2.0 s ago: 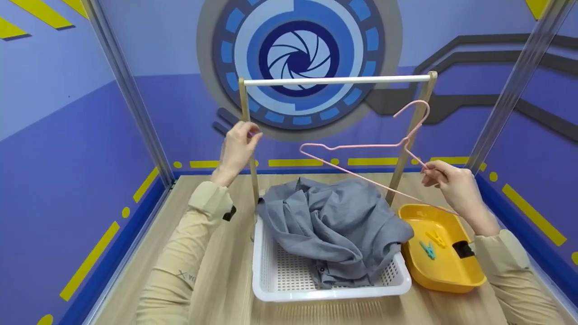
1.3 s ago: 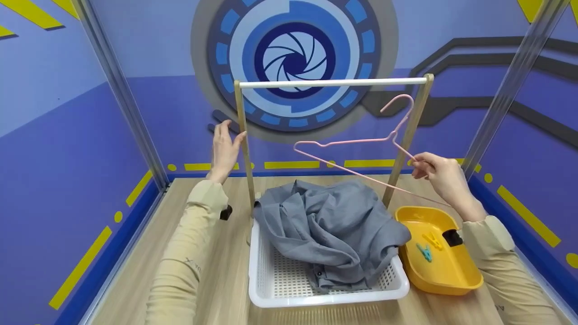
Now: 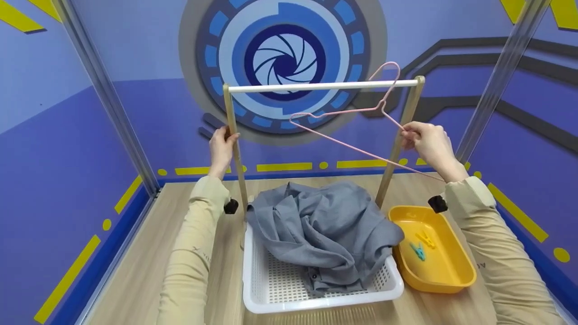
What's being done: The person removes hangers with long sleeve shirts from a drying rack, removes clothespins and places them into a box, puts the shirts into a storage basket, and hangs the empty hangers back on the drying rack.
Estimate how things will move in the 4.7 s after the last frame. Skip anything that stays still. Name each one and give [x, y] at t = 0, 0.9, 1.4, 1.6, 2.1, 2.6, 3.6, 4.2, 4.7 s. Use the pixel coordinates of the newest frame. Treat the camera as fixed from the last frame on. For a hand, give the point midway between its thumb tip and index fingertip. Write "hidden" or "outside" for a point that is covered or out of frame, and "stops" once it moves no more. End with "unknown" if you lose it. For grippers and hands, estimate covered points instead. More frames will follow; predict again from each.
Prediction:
pink clothes hanger: [373, 132] [367, 137] [366, 141] [367, 141] [365, 142] [366, 143] [357, 147] stops
left hand: [241, 134] [241, 135] [241, 135] [241, 135] [241, 134] [241, 130] [293, 175] [300, 198] [302, 205]
right hand: [403, 138] [394, 142] [390, 146] [389, 146] [389, 143] [382, 136] [334, 182] [342, 204] [347, 209]

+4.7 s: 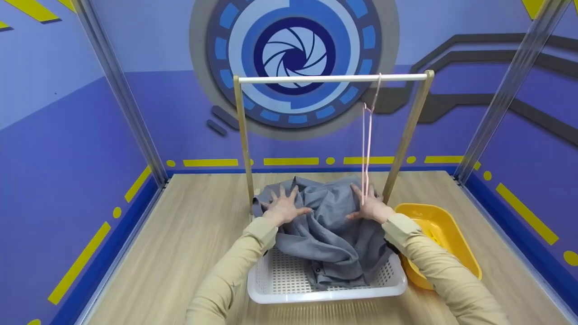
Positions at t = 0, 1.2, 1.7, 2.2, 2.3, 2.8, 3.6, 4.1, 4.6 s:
gray long sleeve shirt: [326, 227] [326, 220] [329, 209] [327, 208] [327, 211] [321, 219] [319, 241] stops
left hand: [307, 200] [293, 207] [289, 191] [291, 180] [293, 181] [293, 186] [311, 226] [315, 240] [317, 260]
right hand: [353, 204] [366, 203] [369, 186] [372, 178] [372, 179] [363, 192] [338, 232] [339, 242] [352, 262]

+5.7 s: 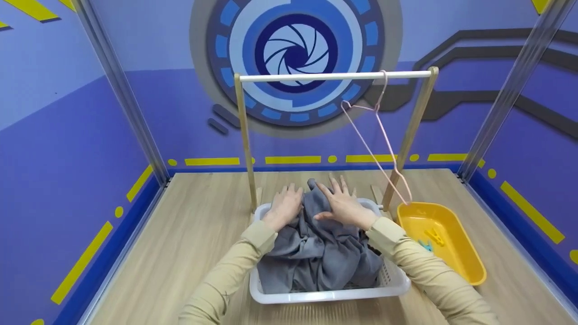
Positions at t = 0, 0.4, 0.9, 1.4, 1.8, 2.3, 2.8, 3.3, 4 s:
gray long sleeve shirt: [321, 246] [321, 247] [321, 247] [321, 248] [320, 247] [319, 244] [322, 234] [323, 228] [323, 235]
left hand: [305, 202] [306, 202] [307, 204] [303, 204] [302, 202] [301, 199] [305, 187] [312, 179] [317, 190]
right hand: [318, 202] [319, 200] [318, 205] [320, 207] [324, 207] [329, 201] [334, 184] [338, 174] [345, 190]

